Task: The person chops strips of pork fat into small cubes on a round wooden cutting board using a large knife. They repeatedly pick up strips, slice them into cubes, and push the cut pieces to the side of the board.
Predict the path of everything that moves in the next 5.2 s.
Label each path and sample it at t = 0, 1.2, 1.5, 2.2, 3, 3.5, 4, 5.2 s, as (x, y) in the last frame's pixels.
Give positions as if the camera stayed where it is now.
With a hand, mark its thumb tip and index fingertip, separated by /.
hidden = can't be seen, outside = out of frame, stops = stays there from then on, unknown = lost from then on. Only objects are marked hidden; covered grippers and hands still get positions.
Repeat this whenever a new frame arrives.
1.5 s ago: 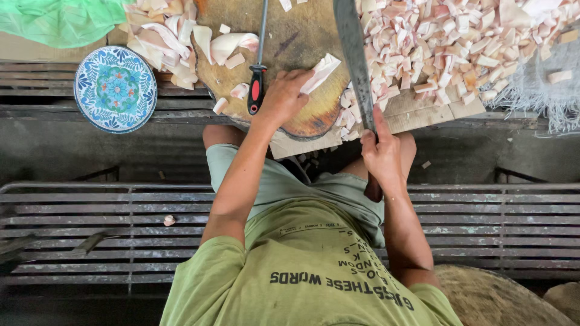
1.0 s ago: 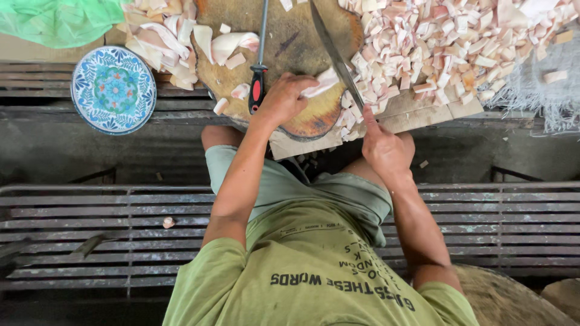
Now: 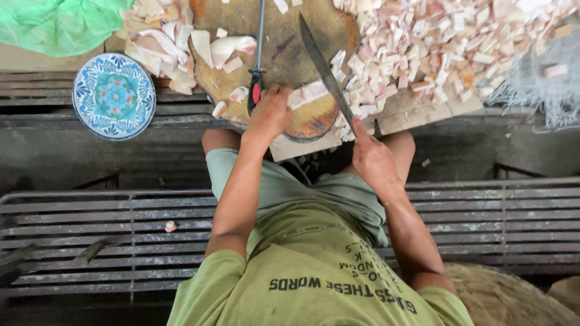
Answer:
large knife: (326, 74) (359, 60) (321, 79) (347, 63) (308, 113) (352, 52) (350, 57) (386, 58)
pork fat strip: (230, 47) (230, 47) (230, 47) (230, 47) (230, 47) (240, 41) (272, 35) (310, 89)
left hand: (286, 104)/(291, 89) (295, 104)/(298, 96) (297, 104)/(300, 95) (295, 103)/(297, 94) (230, 71)/(232, 52) (237, 53)/(228, 39) (261, 40)/(262, 36) (302, 102)/(301, 82)
right hand: (358, 144)/(356, 115) (379, 141)/(382, 112) (354, 150)/(353, 120) (374, 144)/(379, 118) (360, 169)/(353, 144) (376, 119)/(377, 93) (371, 120)/(374, 94) (388, 135)/(402, 108)

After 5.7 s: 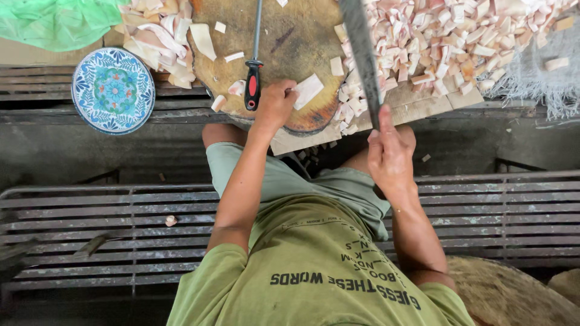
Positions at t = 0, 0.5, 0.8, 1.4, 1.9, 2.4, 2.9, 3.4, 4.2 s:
large knife: (364, 59) (365, 58) (313, 80) (310, 92) (312, 105) (341, 59) (358, 57) (359, 57) (333, 66)
pork fat strip: (202, 40) (202, 40) (202, 40) (202, 40) (202, 40) (198, 36) (312, 85) (316, 86) (307, 92)
left hand: (296, 93)/(294, 86) (298, 90)/(296, 87) (296, 90)/(294, 90) (295, 99)/(295, 91) (244, 69)/(237, 60) (211, 50)/(201, 39) (303, 85)/(303, 71) (307, 101)/(309, 85) (292, 100)/(294, 97)
right hand: (378, 138)/(385, 109) (379, 134)/(387, 108) (349, 152)/(346, 122) (350, 155)/(345, 129) (360, 167)/(354, 141) (371, 126)/(369, 102) (374, 127)/(379, 101) (372, 131)/(375, 113) (364, 141)/(365, 113)

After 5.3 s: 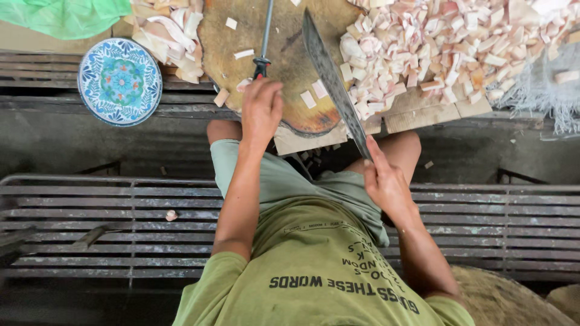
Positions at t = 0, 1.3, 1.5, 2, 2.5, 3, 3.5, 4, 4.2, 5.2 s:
large knife: (333, 86) (286, 18) (288, 19) (288, 19) (288, 19) (307, 28) (327, 56) (410, 9) outside (338, 124)
honing steel with red and black handle: (264, 53) (264, 53) (264, 53) (264, 53) (264, 53) (264, 53) (267, 51) (282, 86) (340, 104) (340, 111)
handful of pork fat strips: (173, 34) (173, 34) (171, 30) (179, 31) (169, 21) (235, 39) (256, 41) stops
wide pork fat piece: hidden hidden hidden outside outside (249, 24) stops
left hand: (278, 94)/(278, 85) (172, 39)/(117, 39) (180, 32)/(120, 27) (169, 34)/(137, 21) (154, 16)/outside (224, 39)/(211, 16) (268, 71)/(255, 64) (280, 104)/(274, 108) (327, 129)/(319, 127) (327, 133)/(320, 132)
right hand: (369, 165)/(373, 137) (286, 68)/(287, 48) (190, 7)/outside outside outside (325, 73)/(337, 53) (344, 142)/(338, 138) (373, 116)/(380, 111) (418, 75)/(427, 67) (374, 176)/(381, 172)

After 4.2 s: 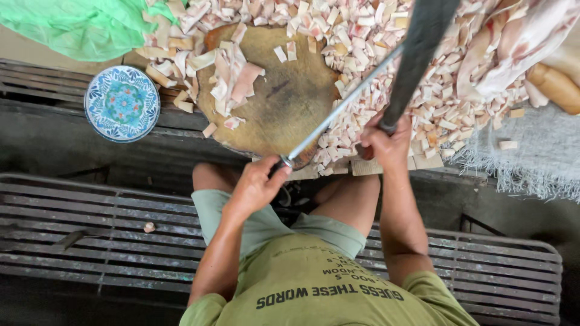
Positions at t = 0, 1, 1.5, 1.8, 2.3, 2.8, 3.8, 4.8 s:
large knife: (419, 54) (305, 162) (555, 144) (353, 146) (332, 142) (314, 138) (294, 135) (332, 119)
honing steel with red and black handle: (301, 149) (301, 158) (349, 176) (351, 153) (296, 181) (304, 150) (262, 91) (285, 63)
left hand: (287, 170)/(281, 167) (286, 173)/(281, 171) (322, 189)/(317, 183) (332, 165)/(329, 161) (278, 196)/(274, 191) (291, 164)/(288, 165) (259, 107)/(254, 114) (251, 78)/(256, 75)
right hand: (370, 130)/(377, 125) (333, 212)/(339, 209) (447, 190)/(455, 189) (353, 215)/(357, 212) (416, 189)/(423, 186) (330, 218)/(335, 215) (318, 209)/(321, 208) (331, 173)/(329, 172)

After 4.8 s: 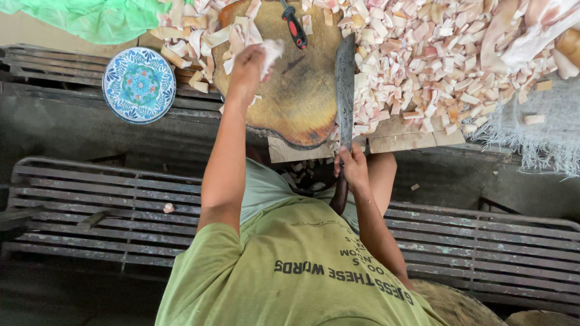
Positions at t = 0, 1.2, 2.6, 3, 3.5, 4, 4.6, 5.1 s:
large knife: (345, 95) (345, 95) (355, 88) (361, 90) (325, 98) (365, 82) stops
pork fat strip: (269, 54) (317, 110) (309, 113) (307, 115) (312, 104) hidden hidden hidden
pork fat strip: hidden hidden hidden hidden hidden (242, 47) (231, 38) (324, 103)
left hand: (261, 53)/(267, 50) (302, 120)/(299, 113) (302, 123)/(296, 111) (302, 126)/(296, 112) (284, 107)/(277, 96) (252, 68)/(233, 52) (239, 40)/(236, 40) (306, 121)/(313, 108)
right hand: (343, 151)/(341, 150) (366, 164)/(369, 142) (359, 161)/(367, 143) (369, 163)/(379, 144) (353, 169)/(355, 147) (378, 146)/(381, 122) (372, 151)/(380, 129) (371, 154)/(382, 133)

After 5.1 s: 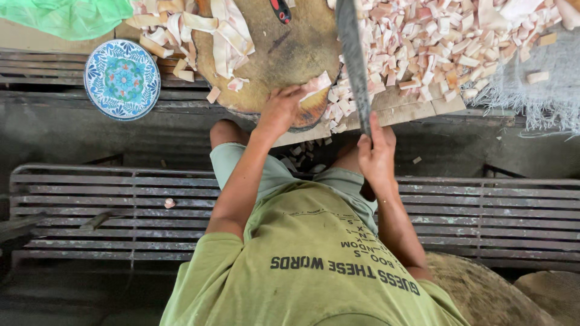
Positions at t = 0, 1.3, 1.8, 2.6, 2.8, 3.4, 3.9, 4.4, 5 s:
large knife: (354, 63) (368, 61) (366, 65) (323, 84) (342, 68) (359, 66) (366, 62) (344, 69) (316, 73)
pork fat strip: (314, 86) (302, 98) (302, 97) (324, 67) hidden hidden hidden hidden hidden
pale pork skin strip: (201, 23) (201, 23) (201, 23) (201, 23) (201, 23) (309, 96) (293, 100) (294, 102) (294, 105)
left hand: (297, 106)/(304, 92) (293, 107)/(292, 96) (297, 107)/(293, 97) (260, 56)/(235, 36) (247, 51)/(242, 45) (298, 109)/(301, 103) (277, 115)/(281, 109) (279, 115)/(282, 112) (282, 114)/(281, 114)
right hand: (367, 136)/(376, 112) (359, 139)/(372, 119) (366, 143)/(373, 133) (359, 141)/(357, 118) (367, 128)/(369, 104) (367, 139)/(377, 115) (364, 138)/(378, 119) (356, 147)/(365, 127) (343, 155)/(345, 132)

